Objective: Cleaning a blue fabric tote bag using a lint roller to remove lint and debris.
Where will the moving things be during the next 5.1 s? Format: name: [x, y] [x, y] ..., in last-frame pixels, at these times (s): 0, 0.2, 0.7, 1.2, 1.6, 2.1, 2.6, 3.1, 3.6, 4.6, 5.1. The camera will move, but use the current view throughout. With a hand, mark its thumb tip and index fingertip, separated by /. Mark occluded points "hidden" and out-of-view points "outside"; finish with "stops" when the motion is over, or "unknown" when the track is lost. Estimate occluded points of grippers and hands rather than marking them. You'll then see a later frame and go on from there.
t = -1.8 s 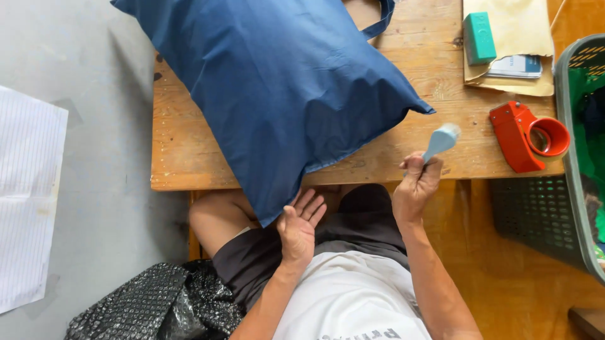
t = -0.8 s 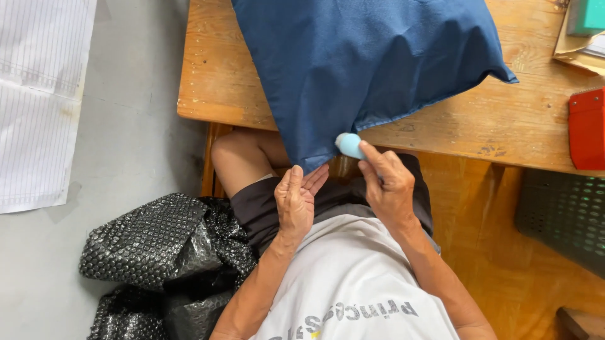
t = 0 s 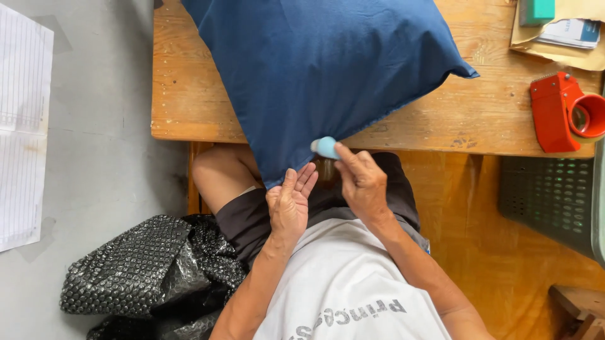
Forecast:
blue fabric tote bag: [317, 42] [316, 44] [301, 48] [303, 49] [299, 52] [299, 51] [292, 45] [292, 48] [289, 42] [283, 44] [281, 45]
small light blue brush: [334, 151] [351, 147] [341, 149] [330, 153] [350, 147] [340, 147] [356, 144] [385, 143] [422, 145] [390, 158] [402, 163]
left hand: [293, 169]/[302, 166] [290, 164]/[301, 160] [295, 154]/[304, 151] [308, 142]/[322, 141] [300, 140]/[321, 141] [322, 137]/[335, 137] [329, 135]/[345, 136] [331, 135]/[349, 136] [340, 134]/[354, 131] [386, 137]/[390, 136] [343, 164]/[344, 167]
right hand: [339, 161]/[336, 145] [356, 161]/[355, 143] [347, 162]/[347, 143] [334, 166]/[333, 148] [353, 161]/[355, 142] [343, 160]/[343, 144] [358, 156]/[360, 139] [384, 156]/[389, 139] [417, 157]/[427, 140] [391, 166]/[394, 147] [409, 174]/[403, 157]

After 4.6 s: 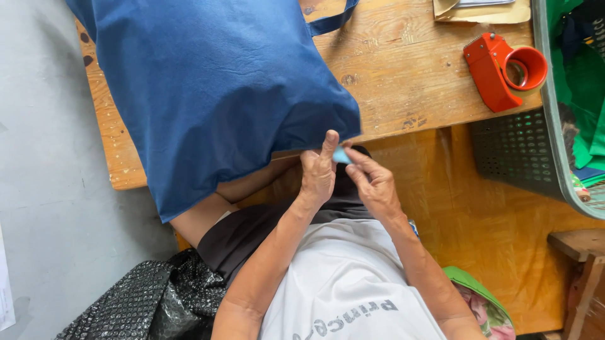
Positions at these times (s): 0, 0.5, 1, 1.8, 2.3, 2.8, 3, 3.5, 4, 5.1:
blue fabric tote bag: [210, 74] [211, 73] [202, 92] [202, 72] [182, 59] [194, 80] stops
small light blue brush: [344, 157] [355, 159] [308, 184] [242, 124] [184, 66] [305, 151] [316, 161] [291, 154] [284, 149] [286, 161]
left hand: [336, 137]/[341, 135] [305, 171]/[307, 174] [274, 197]/[267, 202] [250, 199]/[253, 191] [233, 169]/[237, 167] [274, 193]/[250, 183] [262, 188]/[258, 184] [265, 190]/[271, 194] [256, 172]/[268, 194] [271, 186]/[256, 186]
right hand: [346, 165]/[345, 146] [364, 169]/[356, 153] [315, 190]/[306, 180] [225, 146]/[232, 103] [175, 88]/[173, 36] [293, 165]/[298, 133] [320, 168]/[310, 153] [272, 175]/[285, 175] [266, 173]/[281, 172] [274, 173]/[284, 180]

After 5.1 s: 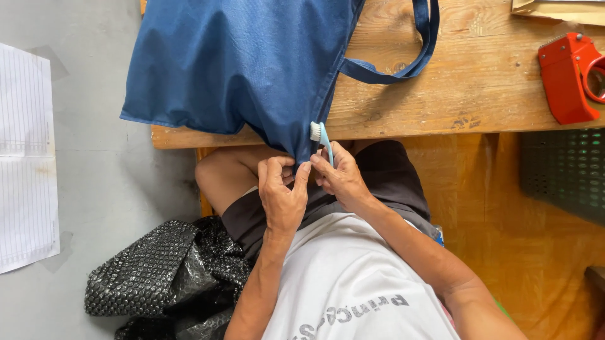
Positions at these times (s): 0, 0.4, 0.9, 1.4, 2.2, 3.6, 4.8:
blue fabric tote bag: [246, 47] [244, 44] [244, 46] [245, 46] [242, 45] [238, 49] [256, 21]
small light blue brush: [325, 142] [332, 145] [330, 139] [329, 138] [314, 162] [309, 159] [389, 66]
left hand: [307, 164]/[292, 163] [303, 157]/[300, 167] [300, 151]/[297, 164] [297, 145]/[297, 157] [293, 142]/[295, 155] [284, 151]/[287, 163] [277, 120]/[271, 127]
right hand: [312, 153]/[320, 162] [313, 162]/[325, 160] [306, 154]/[323, 157] [303, 152]/[324, 153] [320, 173]/[308, 151] [322, 167]/[303, 151] [370, 68]/[369, 77]

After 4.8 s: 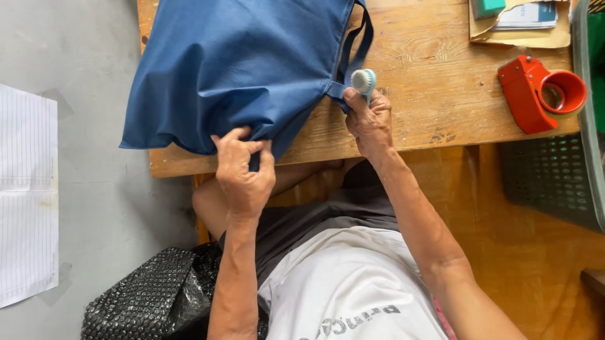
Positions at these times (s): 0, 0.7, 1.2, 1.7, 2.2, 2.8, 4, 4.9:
blue fabric tote bag: [246, 57] [257, 48] [266, 53] [267, 60] [273, 57] [274, 52] [276, 46] [277, 45]
small light blue brush: [367, 89] [343, 14] [354, 110] [332, 116] [327, 107] [307, 119] [345, 93] [343, 83]
left hand: [268, 141]/[263, 148] [270, 101]/[270, 101] [287, 154]/[300, 130] [269, 145]/[279, 122] [269, 146]/[277, 124] [301, 59]/[284, 71] [294, 54]/[283, 67] [304, 62]/[312, 69]
right hand: [350, 91]/[350, 100] [320, 19]/[334, 34] [362, 121]/[361, 104] [332, 123]/[332, 106] [325, 112]/[328, 96] [309, 127]/[308, 112] [340, 99]/[350, 96] [337, 86]/[344, 79]

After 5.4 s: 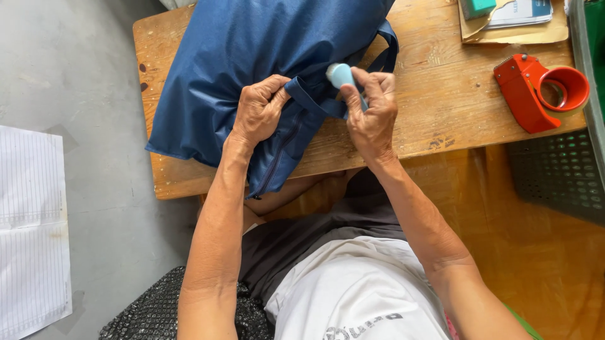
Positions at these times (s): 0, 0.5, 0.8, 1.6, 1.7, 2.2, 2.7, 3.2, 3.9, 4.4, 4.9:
blue fabric tote bag: [267, 68] [266, 69] [266, 67] [267, 69] [265, 70] [267, 72] [272, 97] [256, 96] [253, 83] [253, 79] [247, 91]
small light blue brush: [347, 83] [338, 87] [322, 99] [326, 117] [344, 89] [364, 61] [371, 85] [309, 37] [269, 85] [299, 49] [301, 28]
left hand: [293, 82]/[303, 91] [290, 80]/[301, 90] [288, 79]/[299, 89] [288, 84]/[299, 93] [289, 83]/[302, 92] [293, 94]/[299, 101] [266, 138]/[273, 139] [244, 63]/[227, 39] [247, 18]/[229, 38] [247, 19]/[228, 44] [274, 4]/[290, 14]
right hand: [344, 85]/[350, 70] [334, 88]/[338, 73] [318, 104]/[321, 86] [322, 122]/[322, 109] [339, 89]/[343, 78] [361, 63]/[367, 52] [350, 81]/[374, 76] [294, 43]/[311, 37] [282, 90]/[272, 82] [310, 62]/[304, 48] [307, 47]/[302, 32]

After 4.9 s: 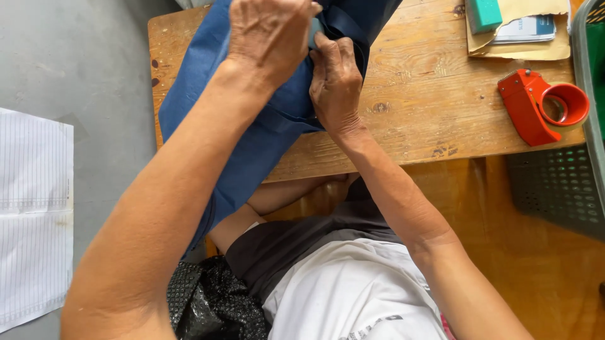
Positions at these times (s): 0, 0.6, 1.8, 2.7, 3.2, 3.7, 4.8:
blue fabric tote bag: [260, 90] [272, 73] [271, 85] [276, 80] [279, 74] [281, 74] [282, 82]
small light blue brush: [316, 32] [323, 79] [341, 53] [374, 11] hidden hidden [392, 1]
left hand: [291, 8]/[306, 19] [310, 33]/[301, 40] outside/[309, 12] [305, 3]/[322, 2] [300, 9]/[321, 6] stops
right hand: [320, 51]/[316, 36] [331, 87]/[330, 79] [346, 64]/[348, 48] [378, 25]/[379, 10] outside outside [389, 6]/outside

